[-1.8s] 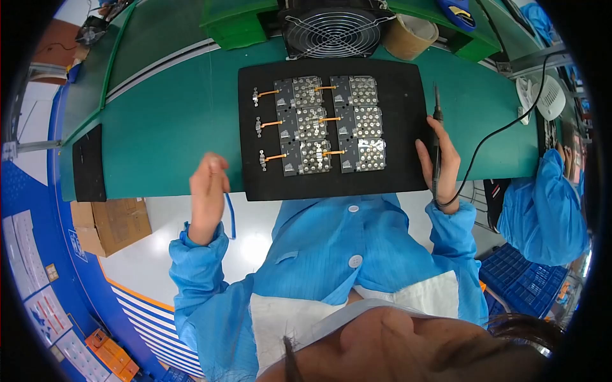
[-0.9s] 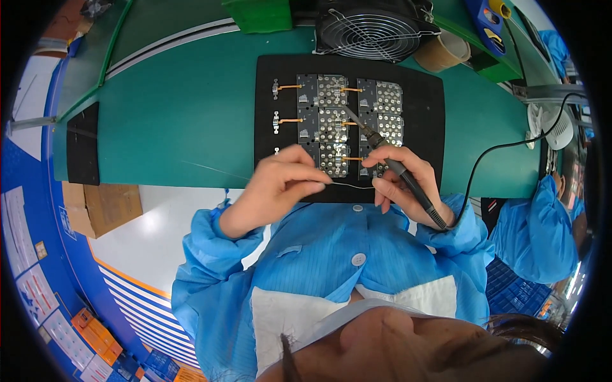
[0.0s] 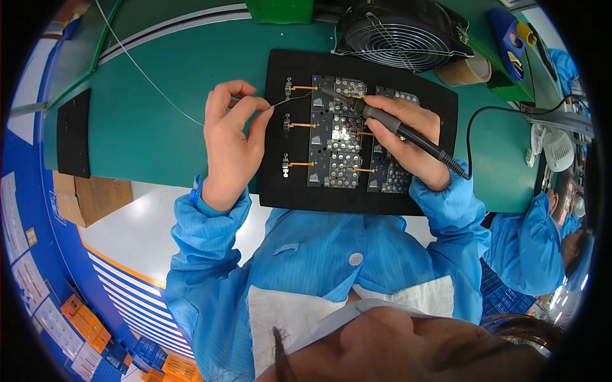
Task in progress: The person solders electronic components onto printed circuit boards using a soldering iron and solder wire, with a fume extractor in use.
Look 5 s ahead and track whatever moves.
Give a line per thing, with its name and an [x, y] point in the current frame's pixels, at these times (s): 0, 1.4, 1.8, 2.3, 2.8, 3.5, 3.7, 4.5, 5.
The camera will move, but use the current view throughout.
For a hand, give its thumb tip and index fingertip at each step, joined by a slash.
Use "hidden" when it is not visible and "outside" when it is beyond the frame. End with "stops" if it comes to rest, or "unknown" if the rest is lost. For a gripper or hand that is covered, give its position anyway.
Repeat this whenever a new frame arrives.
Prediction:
black soldering iron: [390, 122] [388, 123] [387, 120] [388, 121] [388, 121] [388, 119] [389, 119] [405, 131] [497, 126]
thin silver solder wire: [172, 103] [187, 89] [198, 98] [205, 85] [205, 86] [206, 85] [206, 84] [201, 83] [172, 103]
left hand: [262, 111]/[261, 108] [282, 100]/[282, 94] [298, 90]/[295, 80] [303, 91]/[302, 82] [302, 89]/[300, 83] unknown

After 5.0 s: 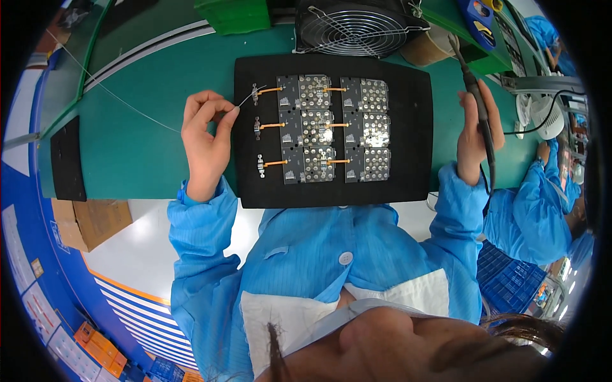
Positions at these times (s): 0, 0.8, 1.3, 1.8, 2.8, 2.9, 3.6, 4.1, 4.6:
black soldering iron: [475, 97] [361, 151] [360, 151] [359, 150] [361, 147] [361, 147] [361, 148] [362, 148] [380, 149]
thin silver solder wire: [153, 119] [164, 140] [170, 134] [180, 122] [187, 119] [186, 118] [188, 120] [188, 120] [276, 111]
left hand: [231, 112]/[231, 109] [249, 141]/[250, 137] [254, 139]/[254, 134] [264, 129]/[262, 125] [274, 123]/[275, 117] [274, 123]/[274, 117] [275, 123]/[275, 117] [275, 123]/[273, 117] [268, 120]/[267, 113]
right hand: [465, 97]/[477, 82] [339, 157]/[332, 129] [338, 157]/[332, 129] [340, 158]/[334, 131] [341, 154]/[335, 127] [341, 153]/[334, 126] [341, 155]/[335, 129] [341, 155]/[335, 129] [364, 155]/[360, 129]

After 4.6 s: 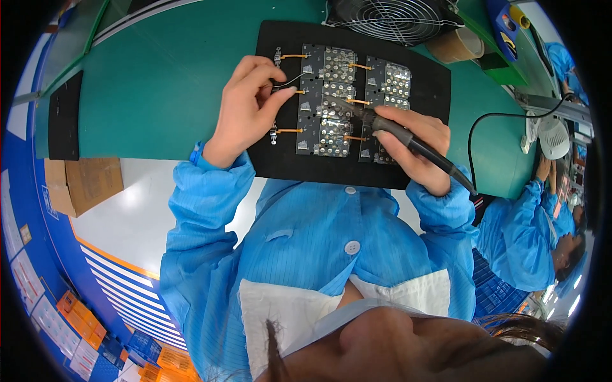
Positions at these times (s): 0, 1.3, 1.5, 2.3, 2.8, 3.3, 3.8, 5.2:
black soldering iron: [398, 133] [378, 166] [376, 167] [375, 168] [375, 168] [376, 166] [375, 165] [499, 113]
thin silver solder wire: [292, 81] [190, 95] [193, 95] [191, 95] [292, 126] [293, 123] hidden [203, 70]
left hand: [283, 89]/[282, 82] [268, 137]/[269, 134] [271, 137]/[271, 133] [284, 129]/[283, 124] [288, 132]/[288, 124] [287, 129]/[288, 122] unknown
right hand: [380, 137]/[380, 109] [354, 171]/[354, 142] [353, 171]/[352, 143] [354, 168]/[352, 144] [354, 171]/[353, 145] [355, 168]/[353, 144] [355, 171]/[353, 144] [482, 95]/[495, 80]

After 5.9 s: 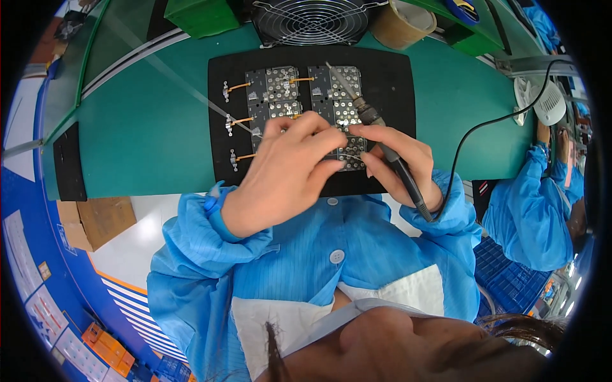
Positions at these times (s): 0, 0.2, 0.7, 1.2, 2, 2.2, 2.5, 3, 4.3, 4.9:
black soldering iron: [384, 145] [382, 137] [381, 114] [381, 115] [381, 115] [382, 114] [381, 115] [384, 113] stops
thin silver solder wire: [218, 110] [187, 120] [170, 99] [172, 97] [183, 86] [180, 89] [184, 86] [214, 88] [214, 69] [214, 69]
left hand: [329, 162]/[337, 148] [298, 144]/[300, 137] [259, 103]/[260, 96] [261, 103]/[261, 95] [272, 92]/[274, 87] [272, 94]/[274, 90] [275, 92]/[276, 85] [291, 87]/[291, 78] [302, 83]/[300, 78] unknown
right hand: [367, 156]/[360, 127] [366, 145]/[355, 120] [357, 117]/[355, 89] [362, 117]/[357, 93] [362, 116]/[357, 92] [363, 116]/[359, 92] [363, 116]/[358, 93] [365, 114]/[360, 90] stops

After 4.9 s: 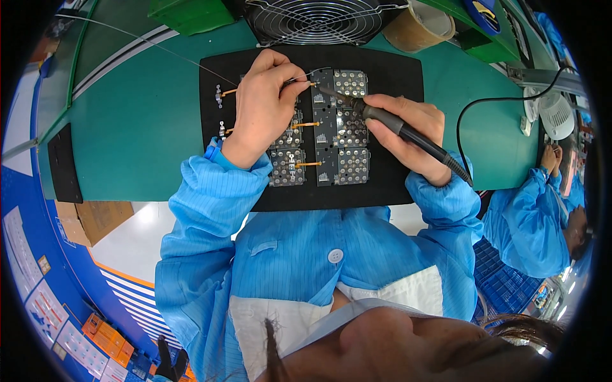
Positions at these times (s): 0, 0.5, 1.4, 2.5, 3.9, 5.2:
black soldering iron: [394, 123] [395, 122] [403, 124] [430, 152] [396, 161] [396, 162]
thin silver solder wire: [206, 69] [206, 69] [207, 66] [184, 105] [192, 104] [214, 96]
right hand: [370, 124]/[369, 97] [371, 123]/[370, 96] [379, 123]/[378, 98] [401, 146]/[411, 119] [374, 159]/[375, 137] [375, 160]/[376, 137]

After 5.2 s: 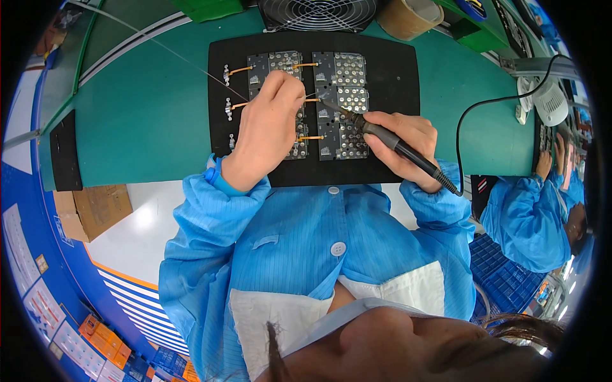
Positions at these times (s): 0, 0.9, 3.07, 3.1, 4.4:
black soldering iron: [389, 139] [388, 141] [421, 136] [427, 127] [366, 148]
thin silver solder wire: [214, 78] [219, 65] [214, 75] [213, 74] [220, 124]
left hand: [297, 103]/[298, 98] [303, 104]/[304, 98] [301, 103]/[299, 97] [300, 103]/[298, 96] [299, 167]/[310, 155]
right hand: [369, 138]/[369, 116] [364, 141]/[366, 118] [395, 128]/[401, 105] [405, 121]/[412, 98] [357, 159]/[346, 134]

